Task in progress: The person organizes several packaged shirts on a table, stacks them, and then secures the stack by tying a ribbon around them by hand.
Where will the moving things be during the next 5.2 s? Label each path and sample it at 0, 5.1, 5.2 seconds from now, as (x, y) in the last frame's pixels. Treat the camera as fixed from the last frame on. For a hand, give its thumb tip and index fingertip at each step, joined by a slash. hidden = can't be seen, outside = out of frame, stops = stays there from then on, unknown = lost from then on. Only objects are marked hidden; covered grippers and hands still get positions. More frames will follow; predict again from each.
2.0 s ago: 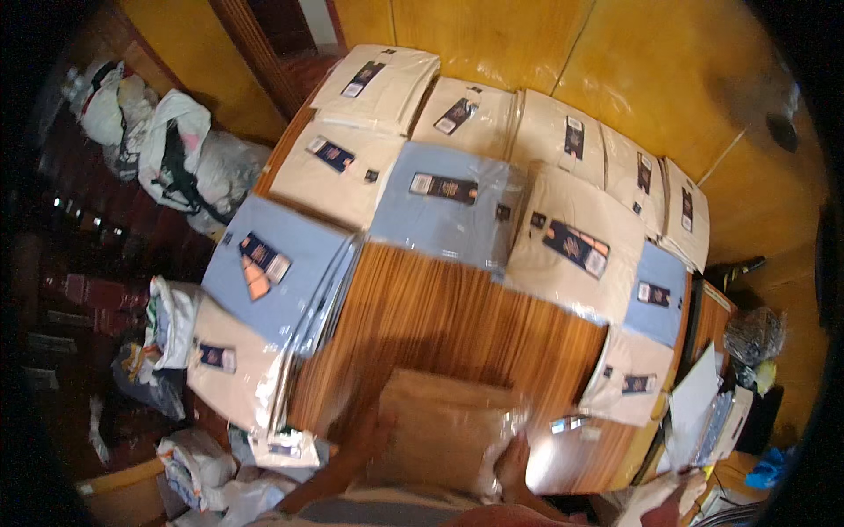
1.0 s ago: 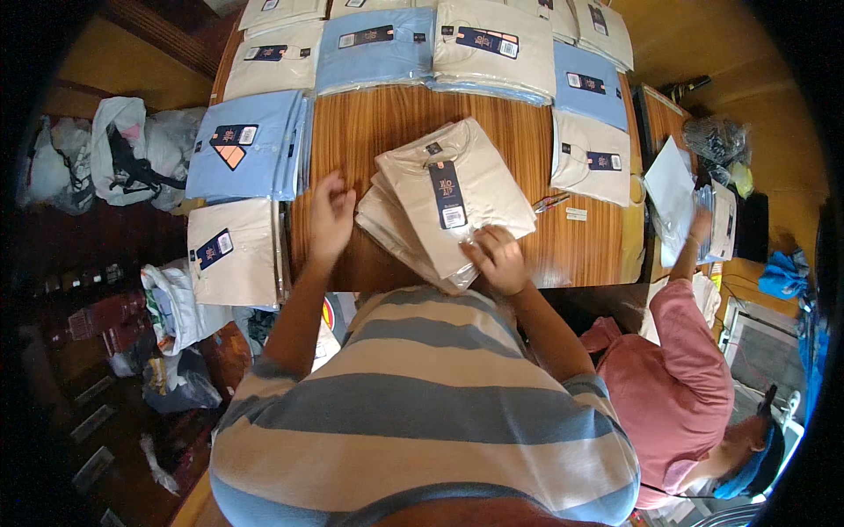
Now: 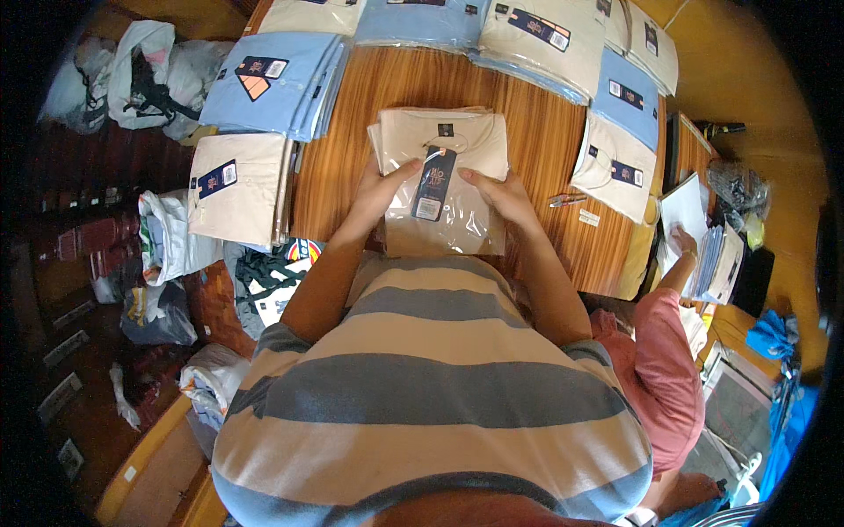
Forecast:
stack of packaged cream shirts: (443, 182) (431, 192) (429, 196)
left hand: (416, 166)/(407, 150) (348, 160)/(378, 156) unknown
right hand: (465, 174)/(476, 162) (391, 236)/(390, 184) (378, 247)/(369, 197)

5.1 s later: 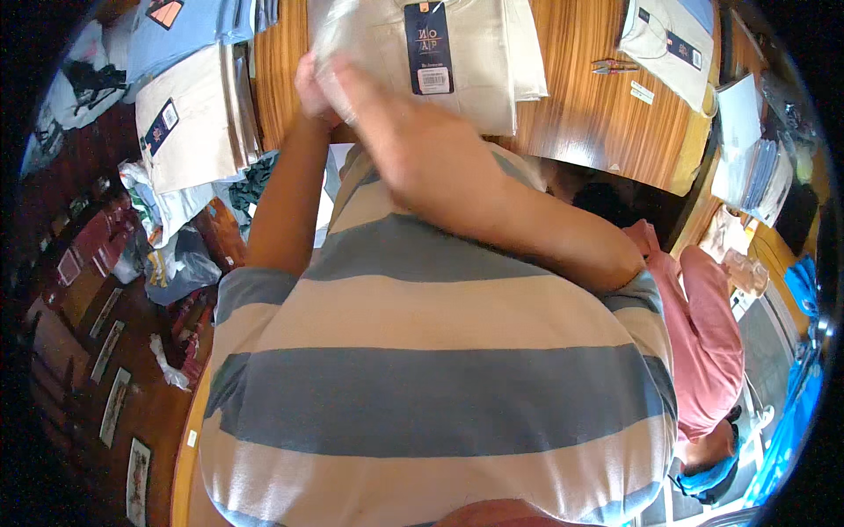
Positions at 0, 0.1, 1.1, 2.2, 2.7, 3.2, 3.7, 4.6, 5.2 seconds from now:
stack of packaged cream shirts: (429, 55) (419, 58) (404, 62) (423, 56) (446, 48) (508, 41) (490, 46) (452, 41) (465, 89)
right hand: (373, 125)/(353, 54) (356, 145)/(322, 80) (332, 154)/(271, 97) (490, 44)/(518, 29) (468, 55)/(495, 22) (599, 77)/(592, 50) (566, 9)/outside (501, 63)/(525, 48) (496, 149)/(515, 83)

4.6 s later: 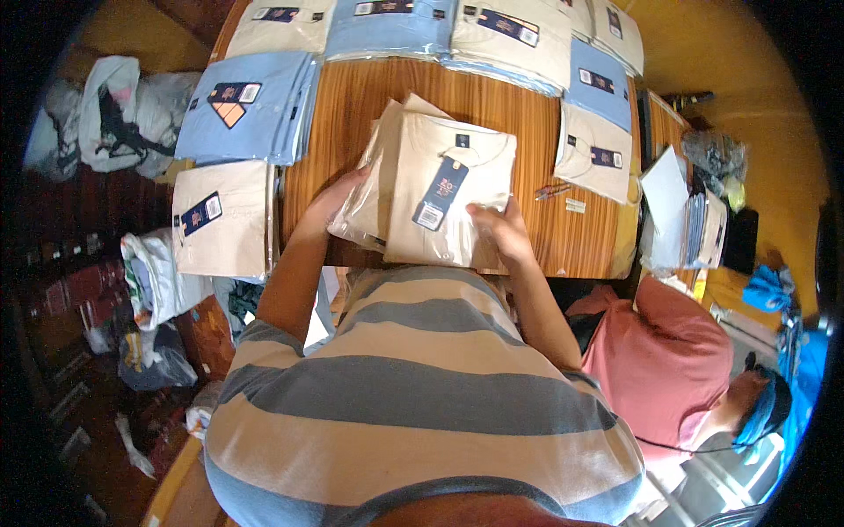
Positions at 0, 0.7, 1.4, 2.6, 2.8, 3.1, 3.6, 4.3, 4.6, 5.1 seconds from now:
stack of packaged cream shirts: (435, 187) (446, 227) (447, 235) (446, 187) (445, 188) (445, 191) (445, 185) (445, 183) (445, 181) (420, 204)
left hand: (367, 169)/(386, 178) (395, 251)/(382, 192) (402, 270)/(391, 205) (396, 155)/(394, 156) (400, 167)/(384, 169) (399, 177)/(377, 151) (437, 195)/(442, 156) (439, 205)/(438, 164) (443, 202)/(441, 164) (331, 262)/(322, 256)
right hand: (470, 205)/(487, 190) (468, 271)/(480, 220) (479, 282)/(494, 214) (486, 168)/(472, 171) (484, 173)/(481, 178) (486, 165)/(517, 151) (447, 180)/(452, 146) (447, 188)/(451, 152) (447, 186)/(453, 149) (463, 172)/(469, 133)

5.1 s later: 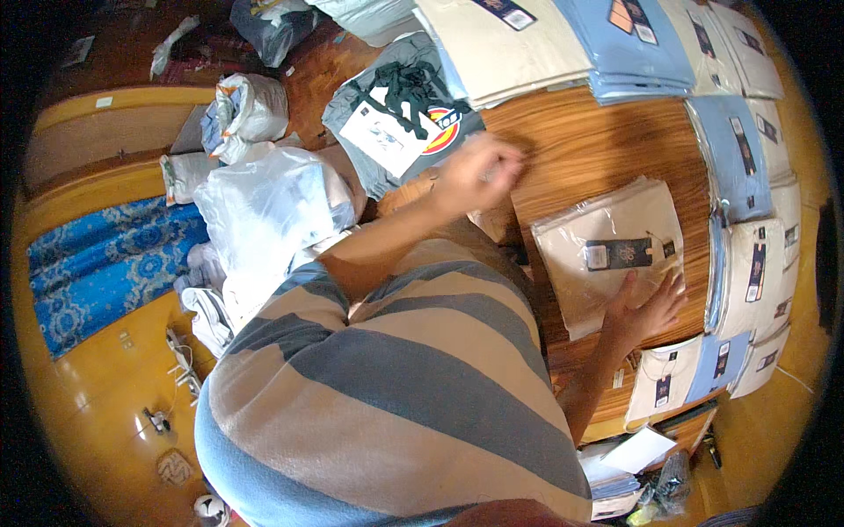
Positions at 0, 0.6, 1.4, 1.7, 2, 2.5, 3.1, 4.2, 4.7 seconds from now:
dark green fabric ribbon: hidden (387, 100) (354, 56) (328, 60) (334, 52) (323, 72) (311, 98) (296, 113) (306, 140)
left hand: (512, 168)/(514, 155) (389, 116)/(391, 109) (292, 130)/(302, 134) (313, 88)/(313, 76) (313, 94)/(327, 106) (294, 95)/(300, 122) (291, 116)/(289, 151) (294, 118)/(309, 103) (301, 105)/(303, 105)
right hand: (639, 273)/(674, 268) (552, 253)/(573, 241) (370, 45)/(377, 56) (324, 69)/(339, 75) (341, 16)/(357, 25) (286, 96)/(303, 88) (295, 95)/(310, 95) (287, 111)/(293, 131) (311, 95)/(320, 117)

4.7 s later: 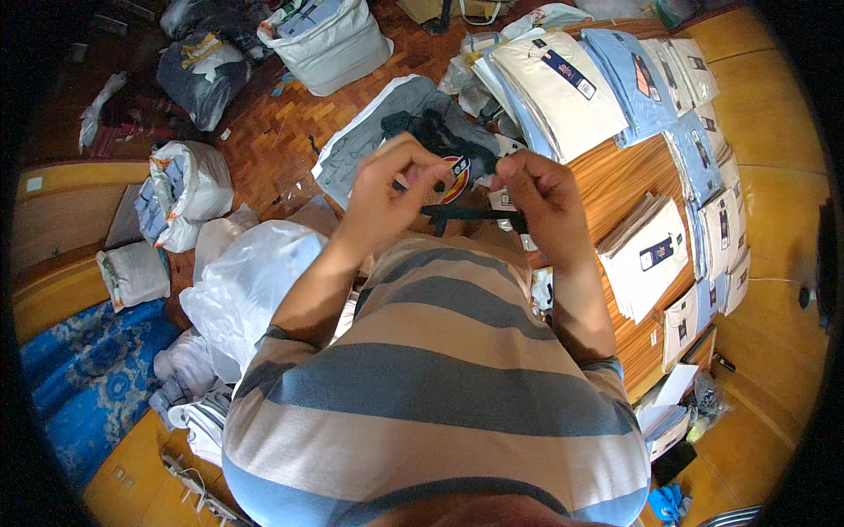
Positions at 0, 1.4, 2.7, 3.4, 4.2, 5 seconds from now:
dark green fabric ribbon: (472, 212) (492, 210) (611, 187) (579, 186) hidden (626, 310)
left hand: (441, 168)/(437, 167) (434, 149)/(445, 140) (426, 218)/(433, 214) (556, 194)/(558, 181) (586, 255)/(598, 210) (607, 310)/(609, 295)
right hand: (502, 163)/(494, 186) (501, 177)/(500, 197) (631, 188)/(629, 186) (608, 180)/(603, 197) (592, 290)/(601, 281) (644, 316)/(652, 302)

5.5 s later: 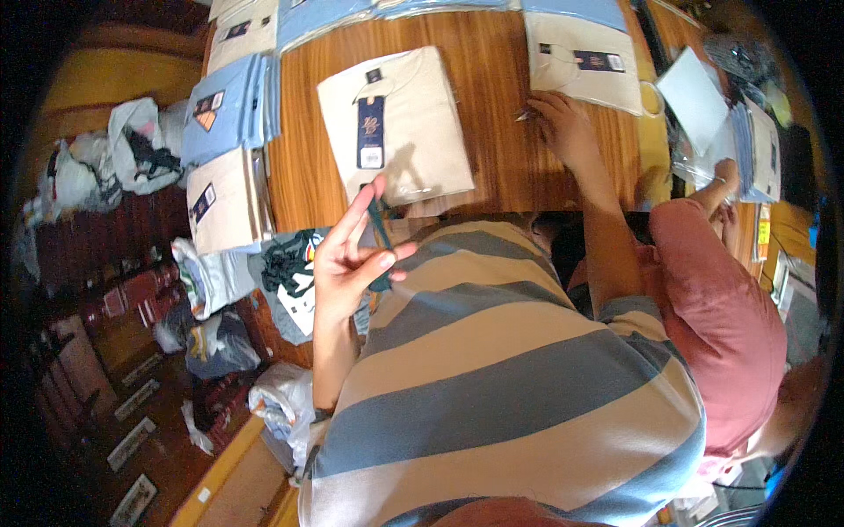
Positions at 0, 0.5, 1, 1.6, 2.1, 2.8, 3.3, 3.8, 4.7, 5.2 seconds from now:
dark green fabric ribbon: (378, 224) (321, 206) (241, 253) (241, 309) (240, 315) (257, 325) (222, 308) (241, 299) (266, 286) (252, 297)
small thread snips: (530, 115) (544, 116) (430, 90) (256, 310) (253, 334) (271, 338) (286, 307) (261, 297) (276, 292) (268, 300)
left hand: (391, 255)/(368, 188) (308, 234)/(299, 198) (262, 280)/(220, 237) (262, 327)/(216, 282) (260, 341)/(229, 293) (257, 334)/(237, 301) (240, 317)/(191, 295) (270, 310)/(200, 286) (280, 296)/(242, 260) (268, 313)/(243, 277)
right hand: (541, 114)/(535, 100) (550, 110)/(548, 93) (439, 76)/(423, 88) (248, 304)/(276, 301) (251, 333)/(272, 330) (263, 330)/(284, 330) (281, 301)/(302, 301) (253, 292)/(284, 287) (271, 289)/(292, 281) (263, 294)/(284, 295)

